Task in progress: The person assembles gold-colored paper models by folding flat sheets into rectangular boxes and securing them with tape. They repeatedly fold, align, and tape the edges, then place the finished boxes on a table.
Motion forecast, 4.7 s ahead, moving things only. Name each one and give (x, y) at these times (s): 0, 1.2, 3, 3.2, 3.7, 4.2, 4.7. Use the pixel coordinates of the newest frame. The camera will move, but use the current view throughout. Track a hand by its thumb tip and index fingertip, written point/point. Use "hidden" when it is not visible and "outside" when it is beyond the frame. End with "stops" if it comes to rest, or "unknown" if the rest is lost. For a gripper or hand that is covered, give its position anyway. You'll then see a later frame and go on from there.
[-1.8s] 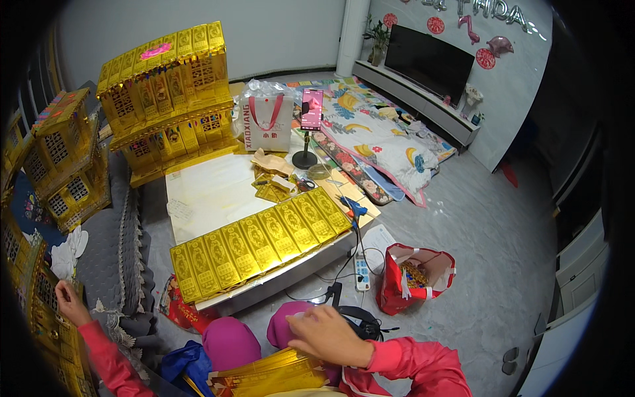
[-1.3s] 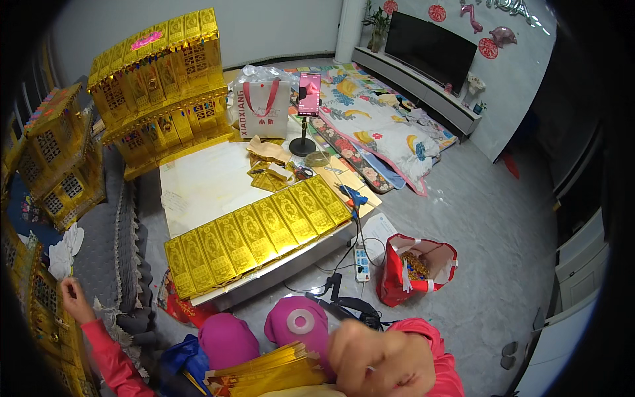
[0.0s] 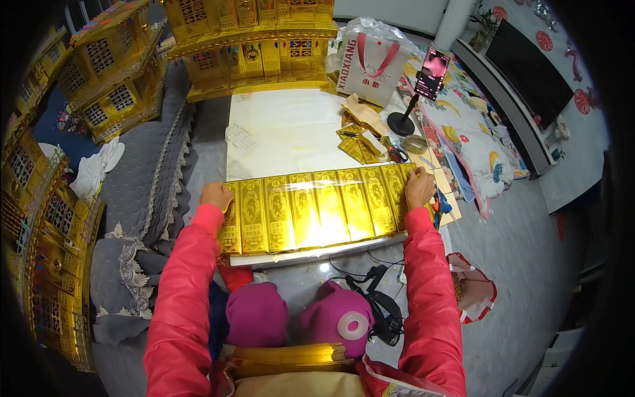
long panel of joined gold boxes: (316, 209) (319, 208) (301, 207) (257, 176) (213, 188) (196, 213) (196, 213)
blue fabric bag: (217, 316) (217, 316) (217, 316) (217, 316) (182, 324) (182, 355) (182, 355)
left hand: (228, 191)/(222, 194) (235, 200)/(207, 189) (188, 205)/(183, 202) (176, 215)/(173, 214) (236, 290)/(241, 294) (282, 360)/(287, 340) (282, 374)/(287, 366)
right hand: (410, 172)/(415, 173) (397, 178)/(416, 172) (418, 174)/(408, 177) (333, 128)/(330, 146) (233, 156)/(259, 147) (298, 362)/(297, 350) (312, 377)/(312, 366)

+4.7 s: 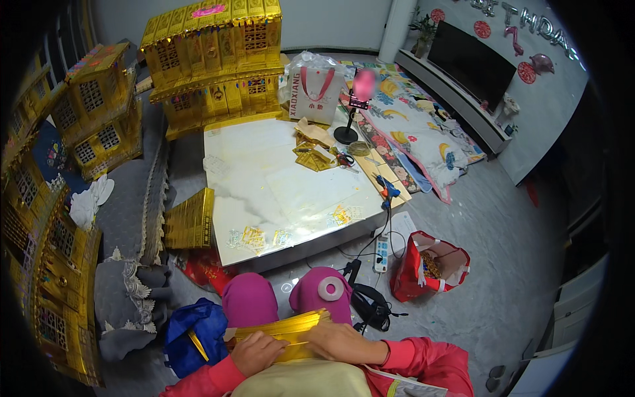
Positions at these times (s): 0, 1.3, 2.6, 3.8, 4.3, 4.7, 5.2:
gold paper box sheet: hidden (301, 312) (274, 281) (295, 274) (309, 274) (294, 297) (271, 244)
stack of flat gold sheets: (288, 335) (309, 346) (299, 331) (291, 336) stops
left hand: (282, 355)/(284, 345) (286, 360)/(285, 302) (251, 311)/(262, 271) (264, 297)/(301, 280) (280, 315)/(289, 269) (284, 333)/(287, 264) (268, 274)/(270, 218)
right hand: (308, 349)/(306, 339) (347, 290)/(327, 274) (333, 331)/(326, 335) (321, 253)/(328, 232) (337, 270)/(333, 261) (339, 304)/(329, 294) (337, 257)/(343, 219)

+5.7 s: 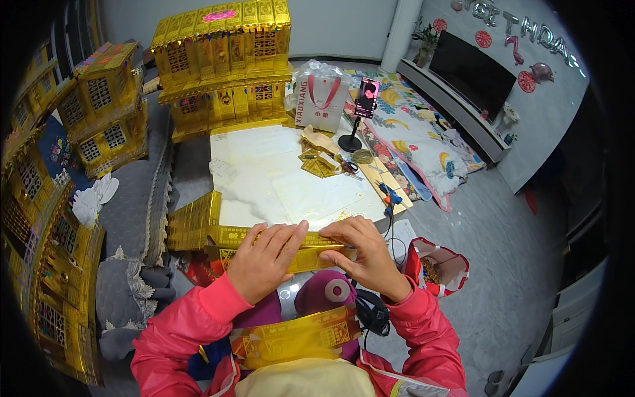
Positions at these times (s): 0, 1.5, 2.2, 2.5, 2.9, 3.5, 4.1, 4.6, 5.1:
gold paper box sheet: (286, 249) (312, 251) (305, 249) (300, 257) (302, 226) (289, 203) (291, 204) (289, 204) (293, 209)
left hand: (288, 274)/(304, 224) (303, 274)/(307, 215) (299, 253)/(301, 237) (292, 239)/(271, 236) (301, 259)/(299, 195) (308, 227)/(274, 187) (295, 226)/(296, 200) (294, 215)/(287, 200) (298, 220)/(294, 211)
right hand: (325, 258)/(326, 232) (345, 224)/(335, 237) (327, 256)/(320, 238) (327, 245)/(337, 245) (334, 202)/(339, 213) (311, 214)/(306, 206) (312, 218)/(304, 210) (305, 217)/(301, 205) (308, 218)/(306, 211)

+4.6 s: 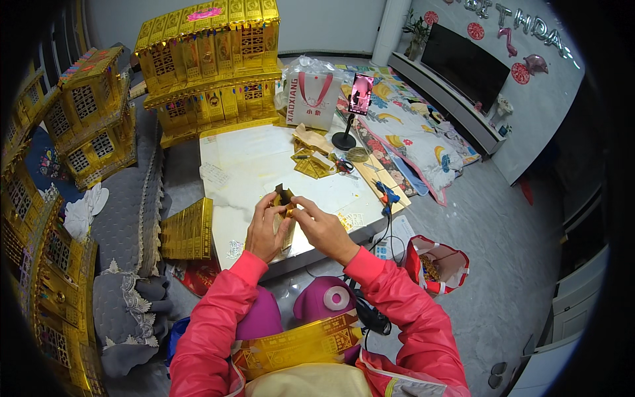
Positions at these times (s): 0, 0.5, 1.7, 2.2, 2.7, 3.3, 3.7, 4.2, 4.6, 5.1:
gold paper box sheet: (284, 210) (288, 216) (294, 223) (302, 231) (299, 216) (292, 212) (291, 214) (295, 211) stops
left hand: (289, 221)/(282, 206) (294, 227)/(289, 217) (307, 234)/(289, 216) (313, 242)/(297, 221) (317, 244)/(299, 219) (309, 227)/(282, 202) (304, 227)/(278, 199) (301, 227)/(298, 209) (306, 228)/(306, 211) (304, 222)/(296, 209)
right hand: (301, 223)/(296, 211) (304, 225)/(302, 218) (308, 217)/(302, 204) (307, 213)/(311, 211) (315, 207)/(325, 200) (328, 217)/(325, 194) (313, 225)/(306, 217) (312, 223)/(309, 213) (315, 223)/(306, 195) (313, 225)/(306, 213)

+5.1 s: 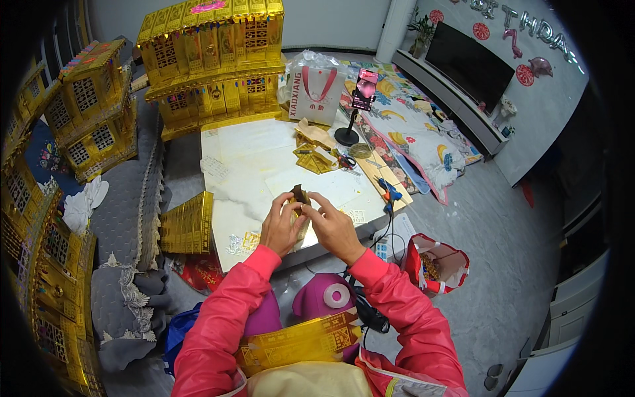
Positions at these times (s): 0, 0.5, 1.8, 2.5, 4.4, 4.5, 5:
gold paper box sheet: (298, 204) (303, 211) (304, 215) (352, 188) (368, 190) (370, 190) (375, 191)
stack of flat gold sheets: (298, 340) (298, 340) (298, 340) (298, 340) (298, 340) (315, 342) (302, 356)
left hand: (305, 218)/(297, 205) (312, 222)/(305, 211) (317, 228)/(298, 210) (333, 279)/(321, 248) (326, 323)/(317, 287) (325, 332)/(318, 297) (310, 352)/(316, 337)
right hand: (314, 220)/(307, 208) (319, 222)/(314, 213) (313, 209)/(314, 197) (373, 197)/(368, 205) (382, 205)/(377, 212) (380, 207)/(374, 215) (351, 246)/(351, 242)

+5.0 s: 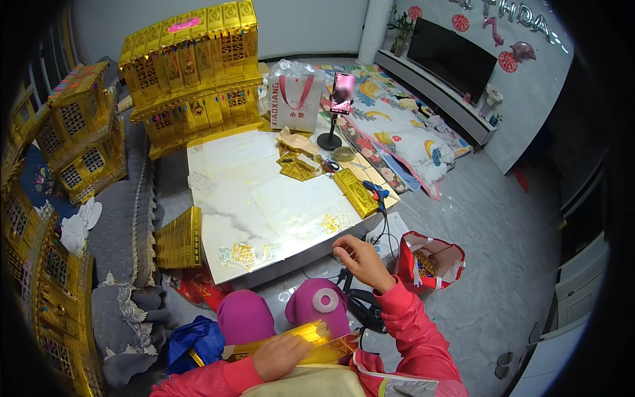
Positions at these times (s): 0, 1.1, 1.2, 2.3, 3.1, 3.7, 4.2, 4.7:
gold paper box sheet: (296, 339) (305, 282) (303, 282) (289, 285) (277, 258) (278, 262) (288, 275) (289, 297)
left hand: (304, 358)/(309, 342) (274, 307)/(310, 294) (272, 303)/(308, 291) (264, 300)/(298, 284) (267, 291)/(261, 231) (267, 288)/(270, 236) (279, 294)/(273, 263) (285, 282)/(260, 280)
right hand: (337, 250)/(336, 246) (334, 249)/(337, 230) (334, 249)/(338, 231) (335, 249)/(335, 234) (331, 262)/(340, 217) (318, 268)/(317, 232) (319, 270)/(325, 259) (317, 280)/(319, 277)

